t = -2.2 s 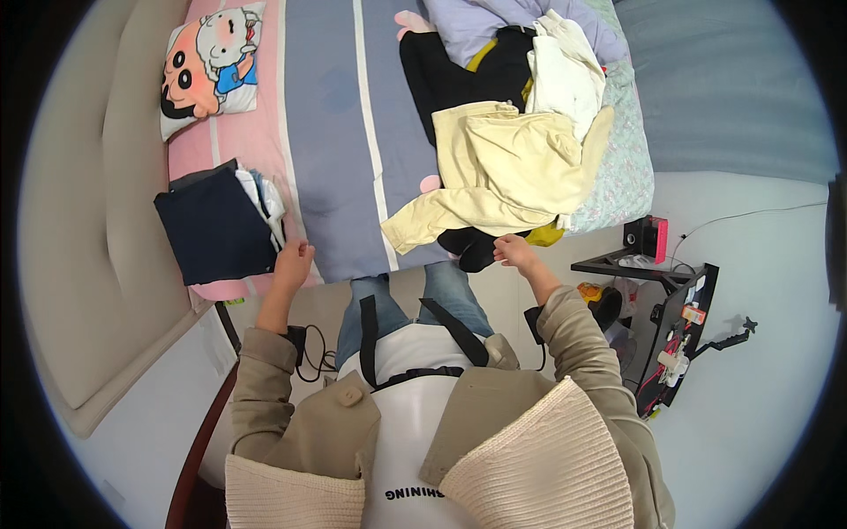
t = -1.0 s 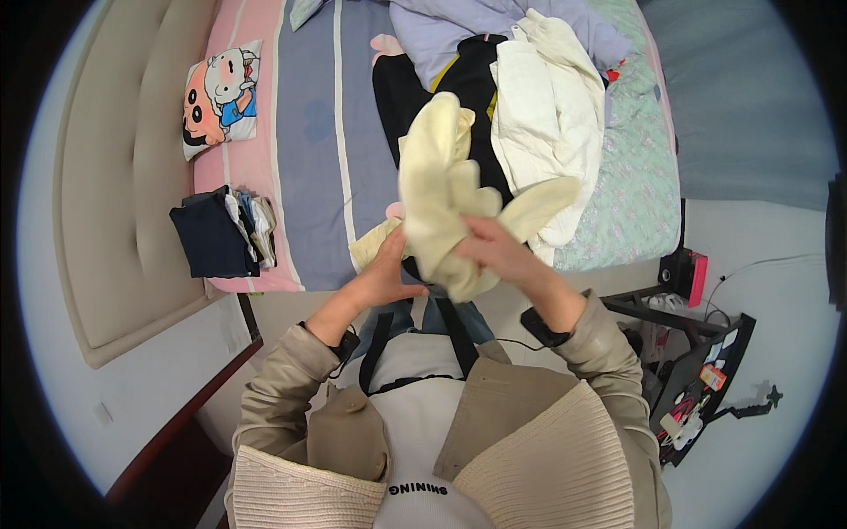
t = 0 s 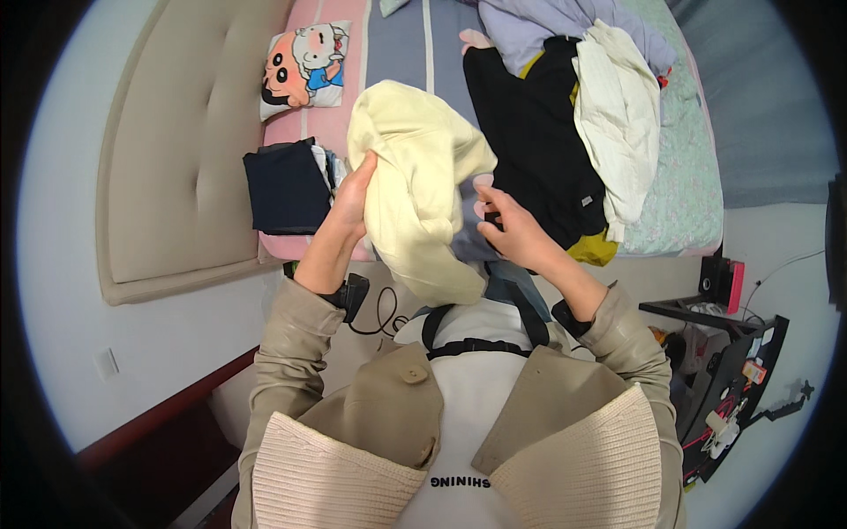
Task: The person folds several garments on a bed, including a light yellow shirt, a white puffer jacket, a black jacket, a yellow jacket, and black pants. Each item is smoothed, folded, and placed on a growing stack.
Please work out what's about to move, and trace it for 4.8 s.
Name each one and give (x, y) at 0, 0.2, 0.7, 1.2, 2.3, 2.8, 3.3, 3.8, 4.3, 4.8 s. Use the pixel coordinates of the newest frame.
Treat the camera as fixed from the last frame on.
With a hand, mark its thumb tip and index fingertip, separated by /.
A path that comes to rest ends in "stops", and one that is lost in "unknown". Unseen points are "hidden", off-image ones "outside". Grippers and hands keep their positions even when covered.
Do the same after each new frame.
light yellow shirt: (413, 179) (408, 177) (461, 167) (551, 180) (671, 335) (647, 205) (578, 169) (563, 162) (574, 144) (578, 146)
left hand: (371, 152)/(399, 154) (354, 137)/(393, 134) (361, 127)/(379, 133) (482, 240)/(482, 196) (498, 267)/(499, 262) (545, 89)/(518, 83) (516, 233)/(503, 230) (503, 252)/(493, 244) (611, 234)/(604, 233) (504, 158)/(495, 149)
right hand: (480, 225)/(479, 186) (473, 230)/(470, 185) (572, 121)/(561, 111) (664, 124)/(644, 99) (754, 351)/(750, 349) (750, 124)/(751, 120) (615, 174)/(613, 173) (568, 149)/(574, 147) (597, 100)/(596, 98) (602, 156)/(603, 156)

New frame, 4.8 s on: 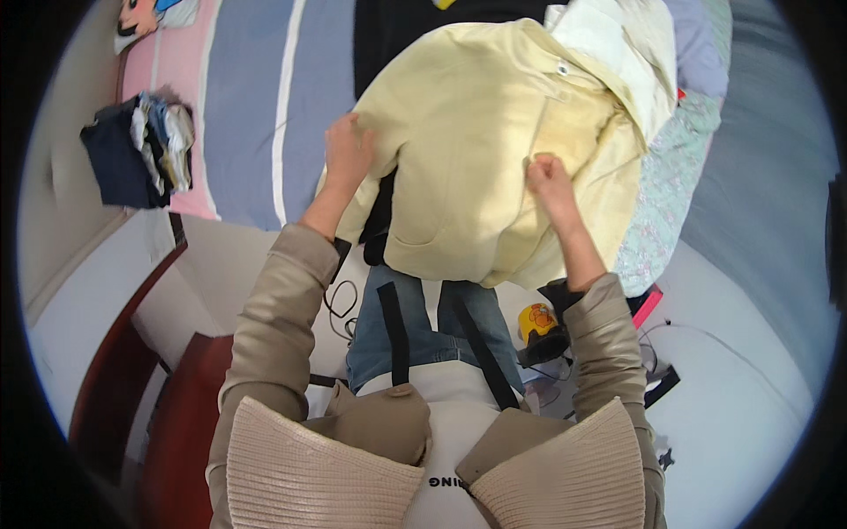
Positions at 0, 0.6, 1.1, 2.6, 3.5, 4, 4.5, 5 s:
light yellow shirt: (492, 152) (500, 158) (541, 174) (484, 158) (510, 151) (518, 134) (537, 163) (498, 152)
left hand: (371, 130)/(361, 114) (550, 108)/(546, 118) (615, 82)/(604, 95) (507, 166)/(521, 149) (410, 122)/(401, 115) (627, 149)/(621, 136) (602, 109)/(603, 97) (318, 188)/(309, 178)
right hand: (532, 166)/(536, 162) (541, 213)/(547, 213) (529, 252)/(539, 240) (584, 243)/(577, 239) (610, 172)/(607, 169) (590, 192)/(586, 192) (608, 196)/(614, 188) (518, 185)/(522, 159)

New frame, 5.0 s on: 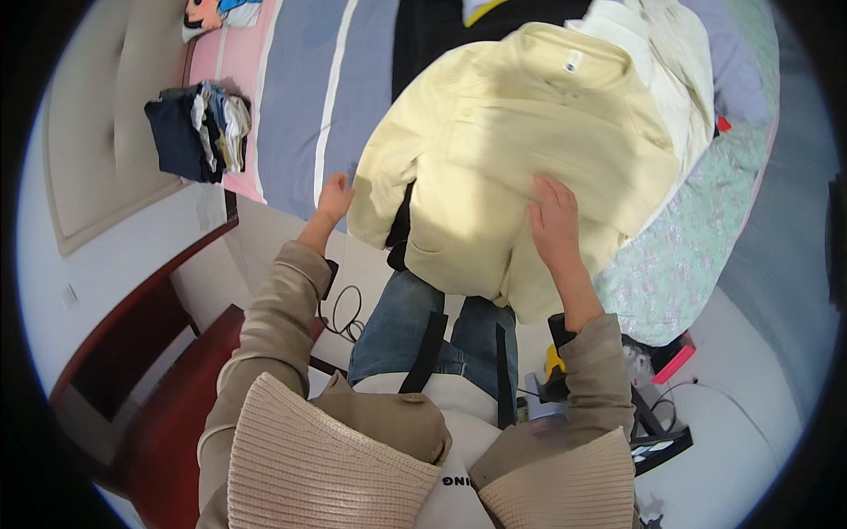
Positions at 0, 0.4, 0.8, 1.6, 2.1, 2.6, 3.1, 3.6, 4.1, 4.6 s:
light yellow shirt: (516, 172) (502, 169) (418, 176) (524, 183) (534, 175) (533, 183) (531, 185) (531, 191) (492, 167) (491, 163)
left hand: (354, 188)/(347, 178) (359, 206)/(353, 198) (283, 200)/(284, 203) (425, 145)/(421, 138) (469, 186)/(475, 151) (517, 287)/(519, 274) (549, 312)/(551, 290) (493, 320)/(507, 303) (416, 255)/(422, 241) (434, 163)/(428, 164)
right hand: (534, 208)/(539, 181) (533, 221)/(534, 191) (364, 274)/(358, 228) (660, 223)/(670, 208) (610, 226)/(623, 215) (569, 290)/(574, 278) (635, 235)/(647, 231) (629, 187)/(652, 171) (441, 152)/(448, 124) (531, 187)/(566, 171)

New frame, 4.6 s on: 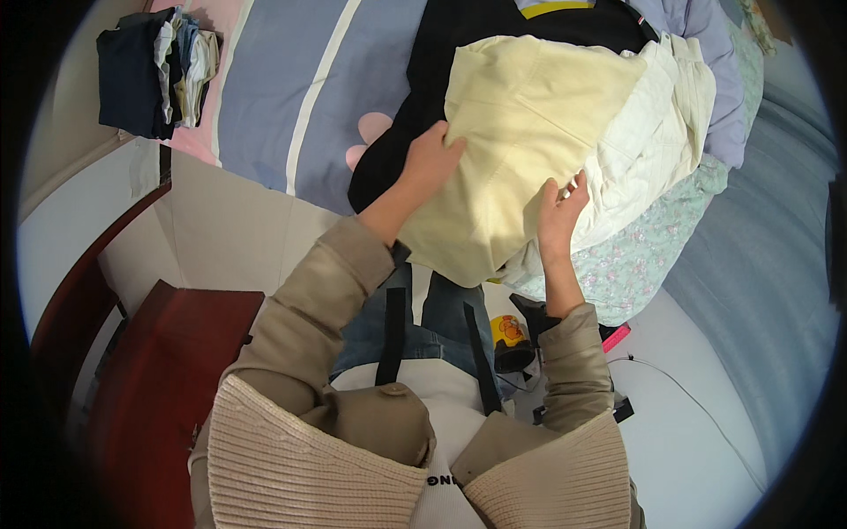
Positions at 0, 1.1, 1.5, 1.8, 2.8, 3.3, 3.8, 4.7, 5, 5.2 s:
light yellow shirt: (510, 152) (509, 179) (654, 189) (570, 154) (515, 194) (529, 211) (676, 343) (627, 294) stops
white puffer jacket: (648, 126) (648, 126) (648, 126) (648, 126) (648, 126) (648, 126) (648, 126) (615, 187) (620, 170) (648, 191)
left hand: (460, 144)/(447, 142) (443, 170)/(438, 184) (602, 134)/(586, 121) (492, 188)/(477, 177) (452, 209)/(420, 191) (462, 187)/(445, 193) (501, 225)/(485, 236) (479, 246)/(463, 248) (448, 240)/(437, 244) (462, 244)/(450, 240)
right hand: (550, 184)/(581, 174) (568, 237)/(554, 219) (729, 273)/(713, 230) (589, 248)/(578, 241) (543, 229)/(538, 230) (555, 246)/(539, 229) (658, 377)/(662, 354) (526, 245)/(551, 230) (549, 235)/(553, 227) (601, 258)/(598, 244)

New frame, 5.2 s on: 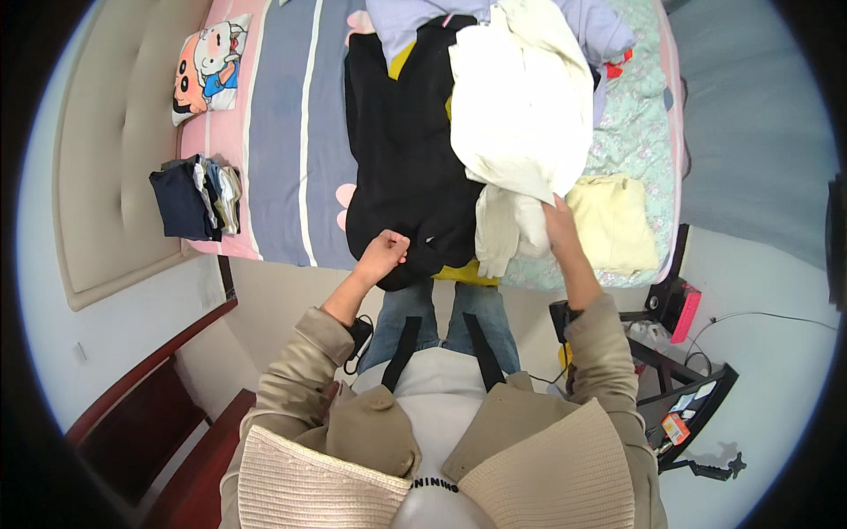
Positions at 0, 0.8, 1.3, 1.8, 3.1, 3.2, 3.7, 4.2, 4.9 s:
white puffer jacket: (523, 119) (435, 214) (392, 181) (454, 209) (425, 222) (417, 212) (402, 176) (438, 387) (446, 179)
left hand: (408, 239)/(404, 242) (337, 240)/(364, 213) (258, 195)/(318, 181) (340, 237)/(331, 197) (323, 225)/(326, 202) (292, 204)/(298, 194) (181, 264)/(186, 252) (200, 506)/(202, 491) (292, 154)/(269, 139)
right hand: (538, 202)/(532, 193) (535, 269)/(488, 236) (369, 282)/(386, 213) (442, 255)/(433, 219) (388, 280)/(383, 243) (420, 266)/(420, 229) (534, 241)/(537, 218) outside (512, 152)/(561, 104)

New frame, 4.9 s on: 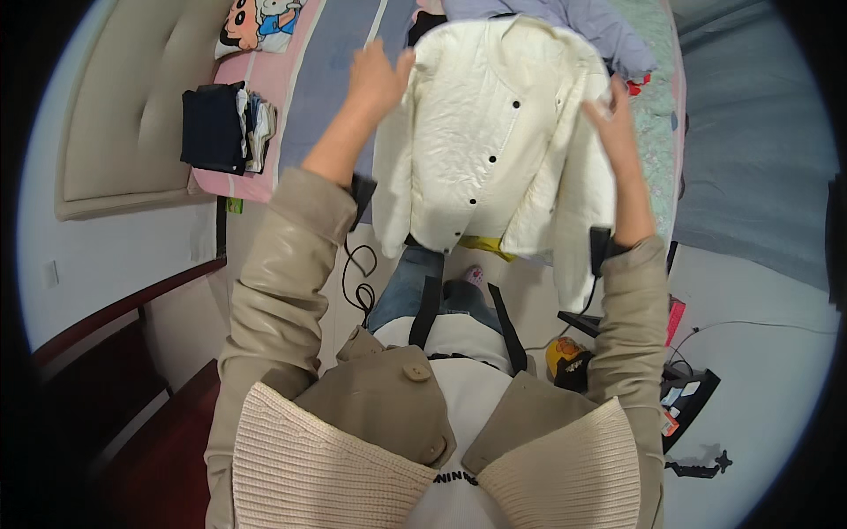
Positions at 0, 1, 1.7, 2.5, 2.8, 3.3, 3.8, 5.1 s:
white puffer jacket: (496, 139) (467, 136) (473, 127) (488, 140) (499, 122) (513, 113) (493, 140) (492, 123)
left hand: (407, 60)/(379, 47) (451, 214)/(429, 199) (494, 197)/(486, 197) (498, 128)/(493, 133) (534, 115)/(521, 119) (505, 62)/(499, 63) (483, 97)/(476, 103) (408, 87)/(400, 95)
right hand: (578, 105)/(612, 81) (485, 113)/(498, 117) (501, 88)/(514, 91) (525, 198)/(531, 193) (566, 207)/(557, 194) (537, 192)/(537, 185) (546, 220)/(537, 224) (569, 121)/(569, 112)

